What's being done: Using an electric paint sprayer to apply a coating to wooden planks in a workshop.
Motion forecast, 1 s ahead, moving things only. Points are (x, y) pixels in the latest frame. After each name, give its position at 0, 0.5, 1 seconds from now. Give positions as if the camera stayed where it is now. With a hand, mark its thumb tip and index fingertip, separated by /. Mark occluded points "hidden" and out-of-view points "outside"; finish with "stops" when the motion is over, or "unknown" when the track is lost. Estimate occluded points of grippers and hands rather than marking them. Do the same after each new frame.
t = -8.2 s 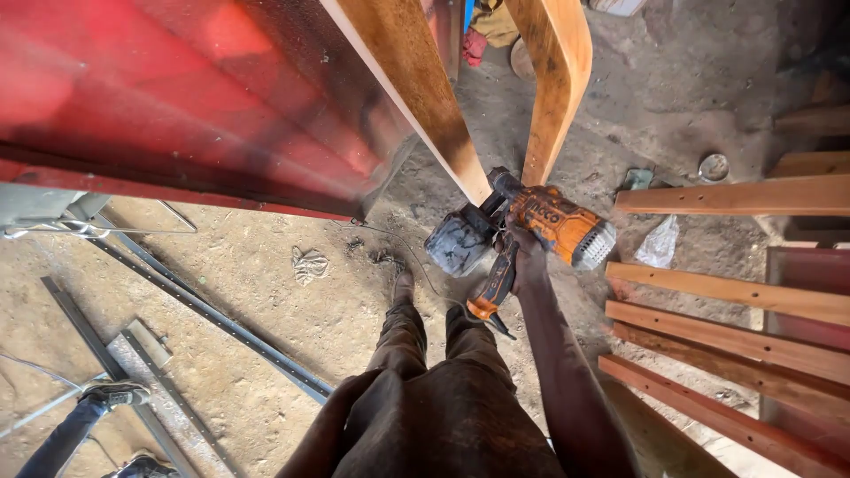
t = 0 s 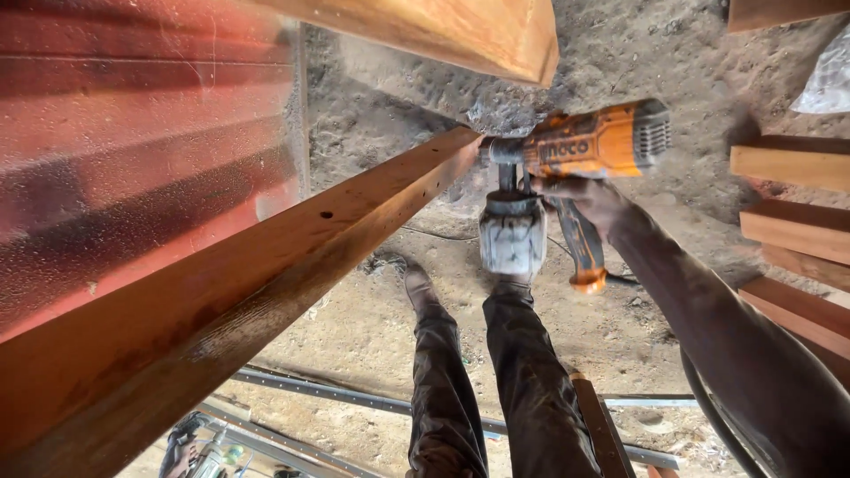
orange electric paint sprayer: (558, 157) (552, 143) (555, 226)
right hand: (520, 176)/(531, 149) (527, 161)/(532, 155) (529, 284)/(526, 236)

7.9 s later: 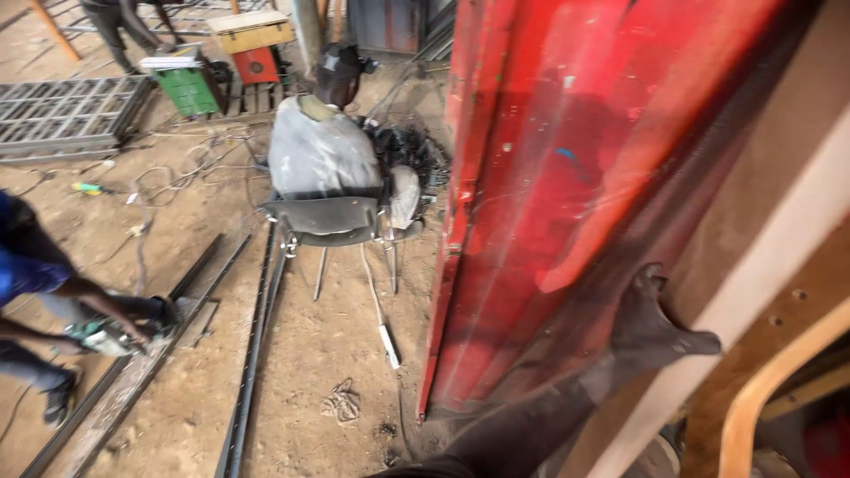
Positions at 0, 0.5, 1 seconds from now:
left hand: (718, 343)/(660, 264) (727, 336)/(664, 266) (725, 328)/(675, 307)

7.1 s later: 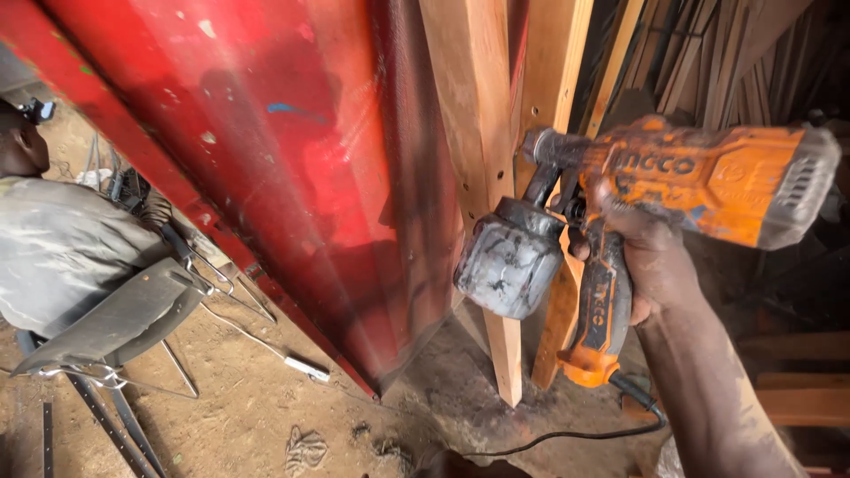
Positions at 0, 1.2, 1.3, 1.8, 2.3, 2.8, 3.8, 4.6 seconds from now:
orange electric paint sprayer: (637, 186) outside (688, 21) (670, 175) (635, 275) (606, 329) (581, 345) (596, 357)
right hand: (595, 168)/(586, 200) outside outside (638, 163)/(623, 170) (601, 272)/(608, 286) (584, 334)/(585, 335) (554, 348)/(557, 353) (565, 365)/(572, 354)

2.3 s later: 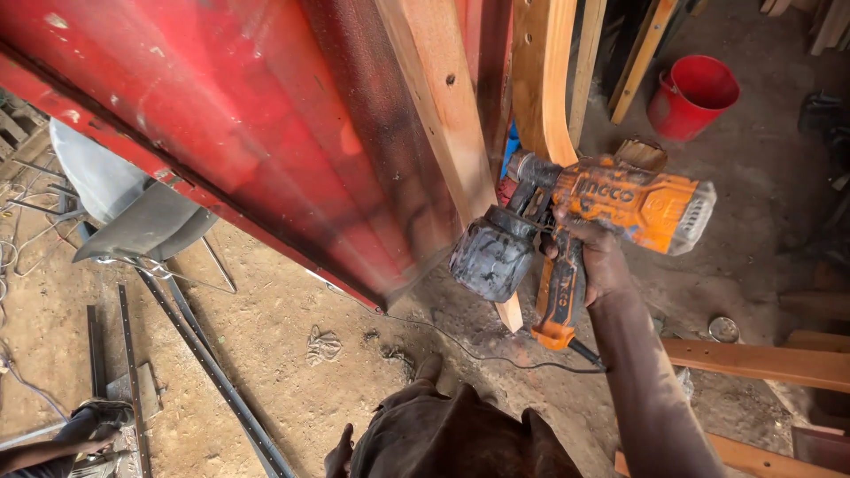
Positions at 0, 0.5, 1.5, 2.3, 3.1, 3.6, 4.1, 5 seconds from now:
orange electric paint sprayer: (591, 206) (566, 263) (538, 278) (554, 291) (553, 301) (571, 265) (561, 166) (545, 294)
right hand: (553, 200)/(560, 216) (540, 266)/(545, 267) (508, 278)/(513, 283) (519, 295)/(530, 286) (527, 302)/(543, 322) (534, 271)/(540, 263) (513, 165)/(519, 166) (522, 301)/(525, 303)

